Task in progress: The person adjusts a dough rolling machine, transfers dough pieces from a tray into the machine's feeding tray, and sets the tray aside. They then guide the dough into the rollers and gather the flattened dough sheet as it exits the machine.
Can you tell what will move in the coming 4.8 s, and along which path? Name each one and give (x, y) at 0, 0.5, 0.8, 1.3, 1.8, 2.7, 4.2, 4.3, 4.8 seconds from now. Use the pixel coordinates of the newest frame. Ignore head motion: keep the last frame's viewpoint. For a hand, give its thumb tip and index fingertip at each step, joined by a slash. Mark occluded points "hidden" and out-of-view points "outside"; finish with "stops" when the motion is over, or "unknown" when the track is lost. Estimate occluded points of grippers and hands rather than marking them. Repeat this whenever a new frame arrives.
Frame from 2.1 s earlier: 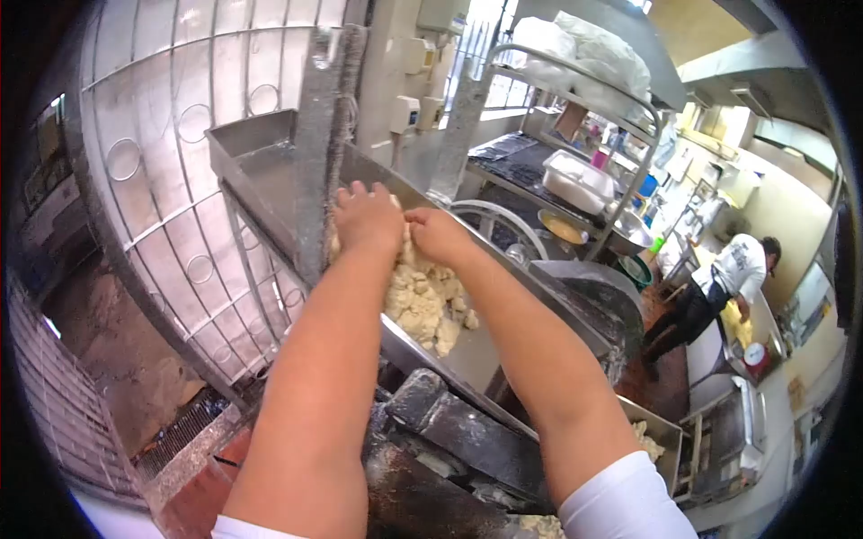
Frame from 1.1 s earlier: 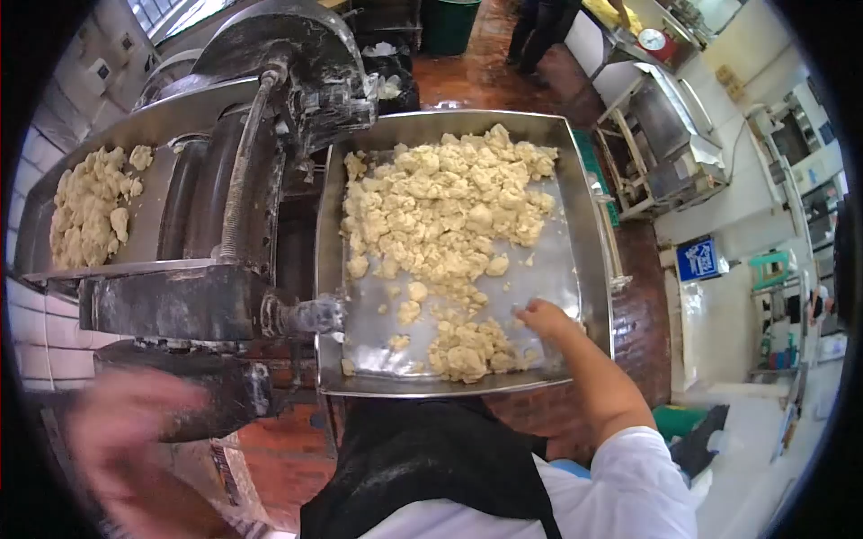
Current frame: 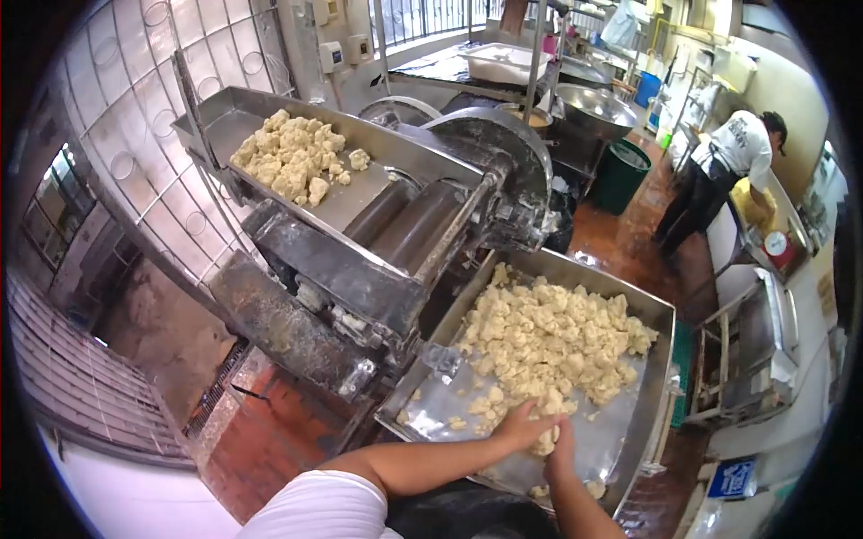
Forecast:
handful of dough pieces: (545, 431) (581, 249) (347, 100) (326, 172) (331, 167) (333, 176) hidden hidden hidden
left hand: (557, 417)/(533, 402) (595, 242)/(577, 217) (348, 64)/(359, 73) (331, 162)/(332, 135) (343, 157)/(344, 135) (341, 163)/(344, 144) (307, 211)/(309, 166) (326, 283)/(329, 226) (495, 413)/(478, 406)
right hand: (564, 419)/(552, 415) (617, 237)/(587, 222) (378, 58)/(364, 82) (333, 131)/(326, 153) (325, 202)/(345, 191) (374, 163)/(377, 160) (613, 351)/(625, 346) (612, 339)/(627, 331) (603, 341)/(612, 339)

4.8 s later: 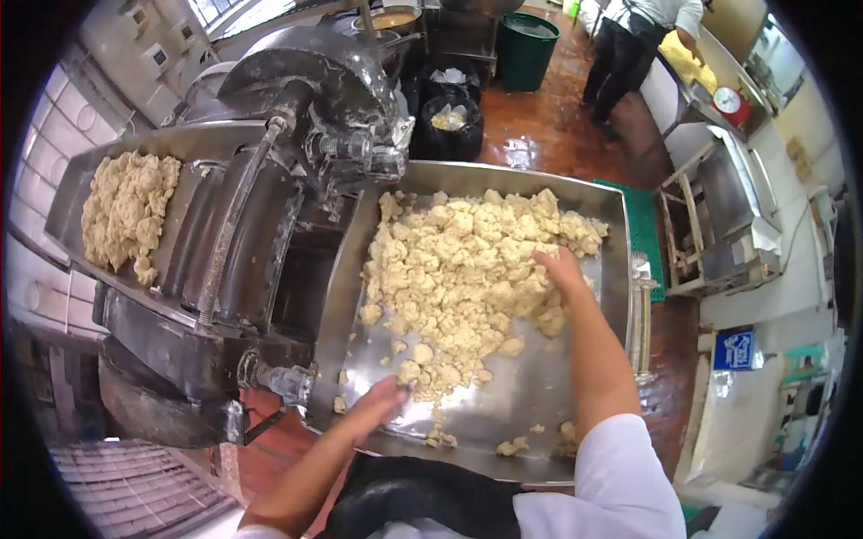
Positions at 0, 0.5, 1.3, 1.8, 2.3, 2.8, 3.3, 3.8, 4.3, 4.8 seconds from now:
handful of dough pieces: hidden (462, 381) (486, 361) (308, 199) (43, 170) (59, 242) (54, 240) hidden hidden hidden
left hand: (408, 397)/(398, 381) (455, 338)/(418, 337) (474, 336)/(460, 327) (246, 182)/(255, 149) unknown
right hand: (534, 255)/(548, 246) (462, 342)/(477, 334) (497, 334)/(510, 325) (304, 181)/(354, 121) unknown

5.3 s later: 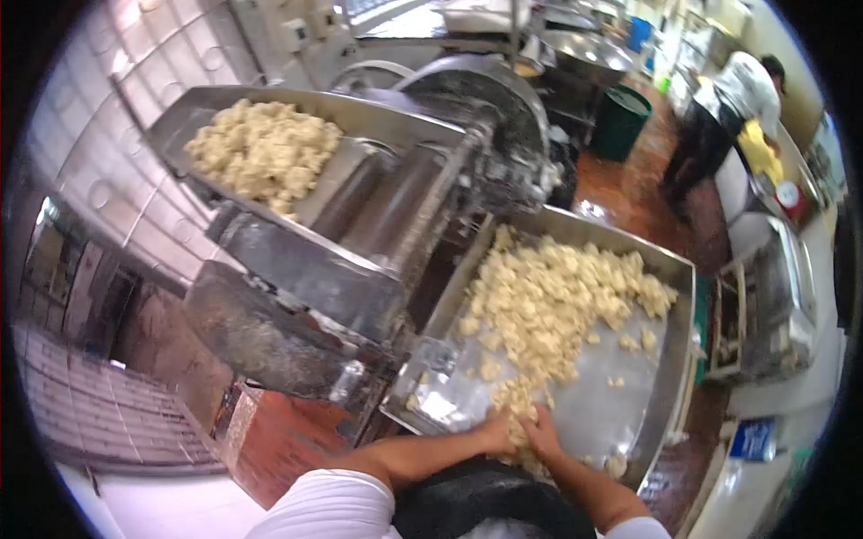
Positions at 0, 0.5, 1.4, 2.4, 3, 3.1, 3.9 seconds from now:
handful of dough pieces: (519, 431) (524, 433) (622, 389) (215, 111) (204, 135) (200, 142) hidden
left hand: (515, 454)/(508, 403) (520, 463)/(519, 416) (603, 428)/(625, 351) (208, 117)/(189, 115) (209, 117)/(193, 110) (209, 119)/(190, 108) (221, 117)/(204, 109)
right hand: (520, 419)/(534, 405) (521, 439)/(536, 419) (633, 379)/(633, 350) (205, 107)/(220, 100) (214, 117)/(221, 104) (215, 107)/(224, 88) (316, 143)/(332, 133)

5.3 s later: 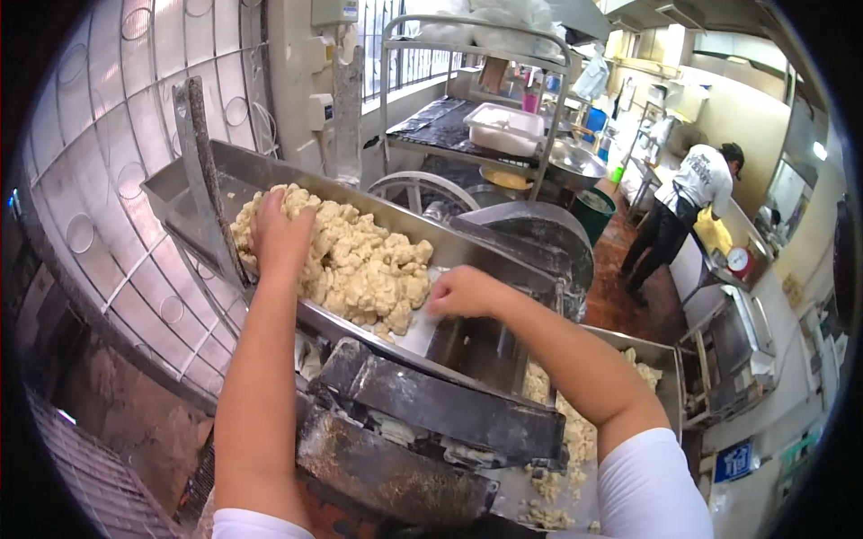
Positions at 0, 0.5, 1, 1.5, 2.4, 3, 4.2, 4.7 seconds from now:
handful of dough pieces: hidden hidden hidden hidden (566, 459) (559, 460) (580, 446) (668, 353)
left hand: (309, 210)/(281, 192) (306, 210)/(280, 194) (303, 207)/(280, 189) (305, 207)/(279, 182) (348, 242)/(312, 203) (560, 451)/(542, 427) (586, 432)/(565, 431) (677, 342)/(652, 322)
right hand: (430, 313)/(436, 308) (437, 314)/(448, 312) (468, 335)/(472, 326) (397, 212)/(394, 211) (600, 449)/(606, 437) (567, 455)/(572, 446) (597, 437)/(586, 438) (691, 349)/(672, 333)

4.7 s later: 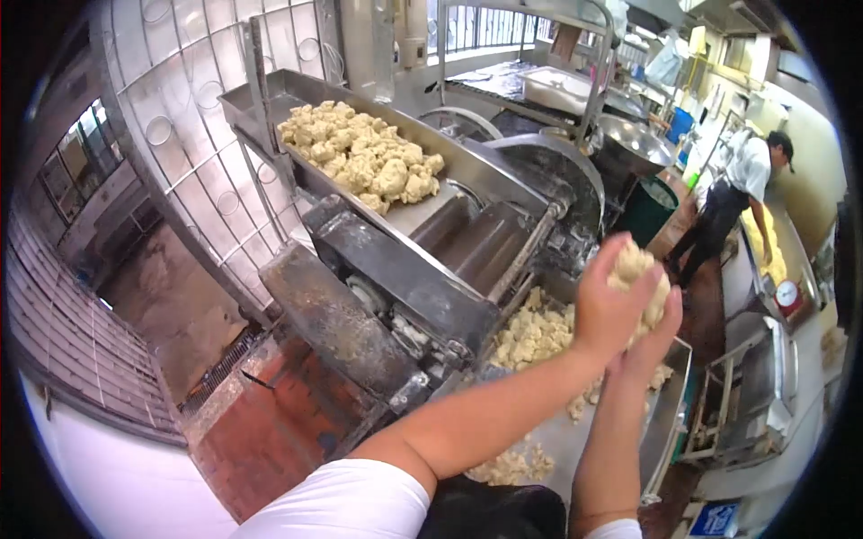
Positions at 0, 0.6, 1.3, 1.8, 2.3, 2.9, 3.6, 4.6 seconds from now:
handful of dough pieces: (639, 286) outside outside (261, 6) (293, 89) (293, 89) hidden hidden
left hand: (649, 271)/(623, 243) outside outside outside (293, 97)/(289, 106) (318, 99)/(313, 117) (312, 88)/(314, 96) (308, 407)/(312, 414)
right hand: (672, 294)/(654, 271) outside outside outside (313, 80)/(328, 91) (301, 128)/(314, 112) (307, 124)/(320, 128) (588, 385)/(581, 394)

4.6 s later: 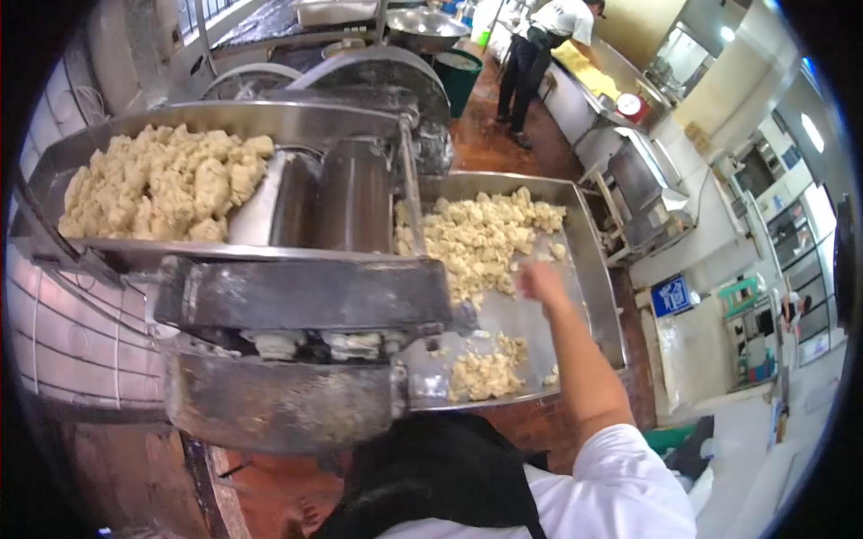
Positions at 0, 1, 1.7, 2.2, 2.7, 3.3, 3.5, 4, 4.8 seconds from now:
handful of dough pieces: (485, 372) (482, 377) (498, 375) (562, 282) (483, 106) (122, 145) (137, 148) hidden hidden
left hand: (300, 462)/(307, 463) (457, 364)/(425, 370) (495, 353)/(484, 354) (580, 272)/(569, 266) (501, 81)/(474, 70) (111, 139)/(110, 150) (120, 142)/(115, 147) (127, 133)/(120, 144) unknown
right hand: (521, 266)/(518, 276) (565, 358)/(573, 357) (484, 352)/(470, 363) (566, 272)/(549, 269) (496, 78)/(461, 81) (124, 141)/(141, 112) (149, 137)/(168, 127) (171, 141)/(178, 132) (588, 329)/(591, 323)

